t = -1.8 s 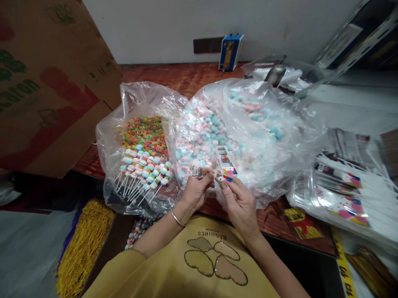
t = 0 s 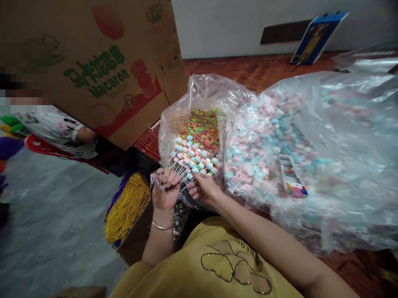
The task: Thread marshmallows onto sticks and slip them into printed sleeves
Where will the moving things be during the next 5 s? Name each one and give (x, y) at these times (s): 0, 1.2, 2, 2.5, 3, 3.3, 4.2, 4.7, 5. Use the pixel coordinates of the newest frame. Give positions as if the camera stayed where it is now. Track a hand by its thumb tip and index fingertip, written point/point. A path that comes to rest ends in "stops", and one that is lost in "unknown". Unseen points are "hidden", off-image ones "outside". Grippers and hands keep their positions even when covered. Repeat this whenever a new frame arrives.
printed clear sleeve: (160, 179) (218, 164) (229, 168) (237, 167) (243, 166) (248, 165) (255, 168) (256, 171) (266, 173)
marshmallow skewer: (201, 169) (246, 183) (257, 189) (252, 189) (253, 185) (257, 185) (262, 184) (261, 182) (266, 181)
left hand: (156, 176)/(161, 179) (220, 159)/(217, 165) (234, 166)/(227, 168) (247, 166)/(242, 162) (258, 158)/(249, 164) (257, 158)/(256, 166) (265, 160)/(264, 174) (269, 159)/(265, 152) (285, 169)/(280, 165)
right hand: (192, 174)/(192, 178) (287, 229)/(273, 219) (313, 239)/(298, 222) (287, 230)/(269, 228) (274, 227)/(264, 211) (283, 220)/(268, 228) (275, 211)/(264, 220) (276, 213)/(268, 213) (278, 209)/(269, 209)

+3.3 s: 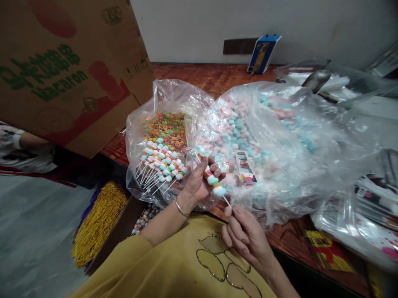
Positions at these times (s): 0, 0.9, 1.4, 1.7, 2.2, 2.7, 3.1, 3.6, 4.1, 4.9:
printed clear sleeve: (204, 162) (209, 165) (210, 167) (218, 168) (214, 166) (218, 170) (219, 164) (235, 160) stops
marshmallow skewer: (212, 179) (216, 178) (216, 177) (220, 175) (217, 172) (218, 171) (219, 167) (236, 163) stops
left hand: (209, 156)/(212, 163) (215, 157)/(217, 169) (217, 156)/(218, 150) (228, 163)/(229, 160) (225, 161)/(228, 163) (224, 154)/(224, 150) (235, 162)/(233, 159) (234, 181)/(233, 175) (233, 184)/(235, 183) (229, 177)/(233, 177)
right hand: (232, 206)/(222, 215) (227, 200)/(221, 209) (229, 201)/(224, 202) (229, 197)/(225, 199) (230, 198)/(224, 203) (232, 197)/(227, 200) (232, 194)/(227, 196) (240, 194)/(236, 195) (241, 195)/(237, 197) (241, 197)/(237, 200)

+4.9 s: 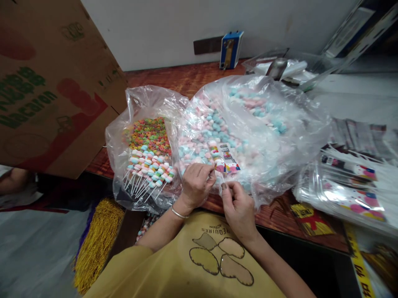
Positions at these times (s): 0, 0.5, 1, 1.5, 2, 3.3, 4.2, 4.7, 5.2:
printed clear sleeve: (215, 156) (214, 156) (213, 156) (214, 157) (210, 162) (216, 163) (222, 165) (214, 156) (223, 163)
marshmallow skewer: (216, 157) (215, 157) (214, 159) (214, 158) (211, 164) (217, 165) (223, 169) (214, 159) (222, 166)
left hand: (212, 171)/(215, 170) (219, 177)/(219, 177) (229, 178)/(228, 178) (223, 176)/(223, 186) (218, 184)/(230, 182) (227, 179)/(229, 181) (231, 186)/(233, 186) (224, 174)/(221, 176) unknown
right hand: (224, 187)/(222, 191) (227, 183)/(224, 187) (225, 185)/(221, 187) (223, 188)/(218, 173) (224, 189)/(218, 184) (227, 192)/(223, 193) (230, 188)/(229, 196) (254, 198)/(248, 202) (273, 214)/(275, 218)

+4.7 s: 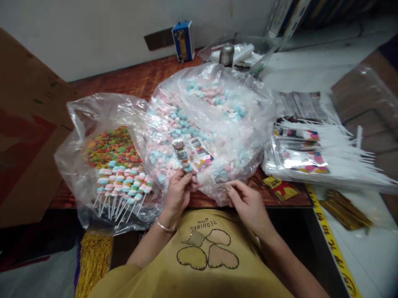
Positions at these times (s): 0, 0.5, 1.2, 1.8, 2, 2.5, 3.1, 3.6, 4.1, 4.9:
printed clear sleeve: (182, 156) (193, 161) (208, 168) (216, 180) (223, 176) (220, 172) (210, 161) (202, 163) (208, 185) (204, 183)
marshmallow skewer: (183, 160) (193, 164) (206, 170) (215, 181) (220, 177) (217, 173) (209, 164) (203, 167) (207, 186) (203, 183)
gold twist tie: hidden hidden (255, 192) (235, 187) (228, 186) (208, 181) (205, 179) (207, 182) (200, 192) hidden
right hand: (228, 187)/(225, 192) (252, 193)/(254, 197) (259, 192)/(257, 196) (220, 180)/(219, 184) (214, 188)/(212, 188) (211, 189)/(207, 189) (207, 179)/(211, 176) (211, 182)/(209, 185) (215, 186)/(212, 190) (203, 190)/(205, 195)

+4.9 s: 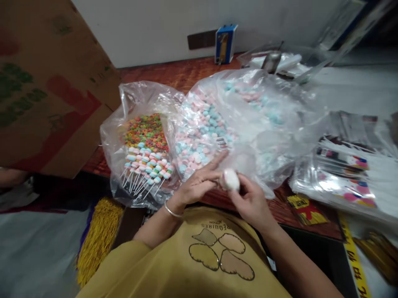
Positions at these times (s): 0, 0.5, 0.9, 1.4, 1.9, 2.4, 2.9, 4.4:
printed clear sleeve: (229, 180) (98, 199) hidden hidden hidden hidden hidden hidden
marshmallow skewer: (228, 180) (100, 201) hidden hidden hidden hidden hidden hidden
printed clear sleeve: (222, 146) (222, 146) (222, 146) (222, 146) (230, 152) (228, 151) (217, 161) (217, 165)
left hand: (222, 183)/(240, 177) (117, 209)/(120, 198) (141, 227)/(140, 224) (236, 177)/(235, 174) (257, 217)/(259, 217) (232, 183)/(236, 180) (231, 167)/(229, 161) (221, 163)/(215, 165)
right hand: (227, 187)/(228, 191) (201, 191)/(199, 191) (230, 194)/(228, 197) (242, 170)/(238, 156) (237, 162)/(241, 163) (248, 158)/(246, 150) (236, 169)/(232, 169) (231, 166)/(223, 166)

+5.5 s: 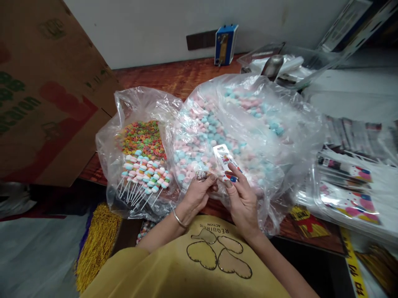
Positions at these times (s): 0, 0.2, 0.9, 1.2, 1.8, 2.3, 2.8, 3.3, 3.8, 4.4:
printed clear sleeve: (208, 176) (207, 175) (201, 177) (195, 178) (193, 179) (98, 203) (111, 210) (148, 186) (153, 186) (168, 176)
marshmallow skewer: hidden hidden hidden hidden hidden (157, 184) (159, 182) (171, 191) (179, 194) (182, 189)
left hand: (217, 175)/(213, 180) (219, 179)/(214, 177) (201, 169)/(198, 177) unknown
right hand: (226, 182)/(217, 179) (225, 183)/(215, 179) (217, 192)/(212, 184) (207, 191)/(201, 182) (200, 189)/(198, 181) (176, 199)/(170, 199) (151, 204)/(154, 209) (196, 214)/(191, 211) (214, 214)/(203, 203) (201, 206)/(198, 216)

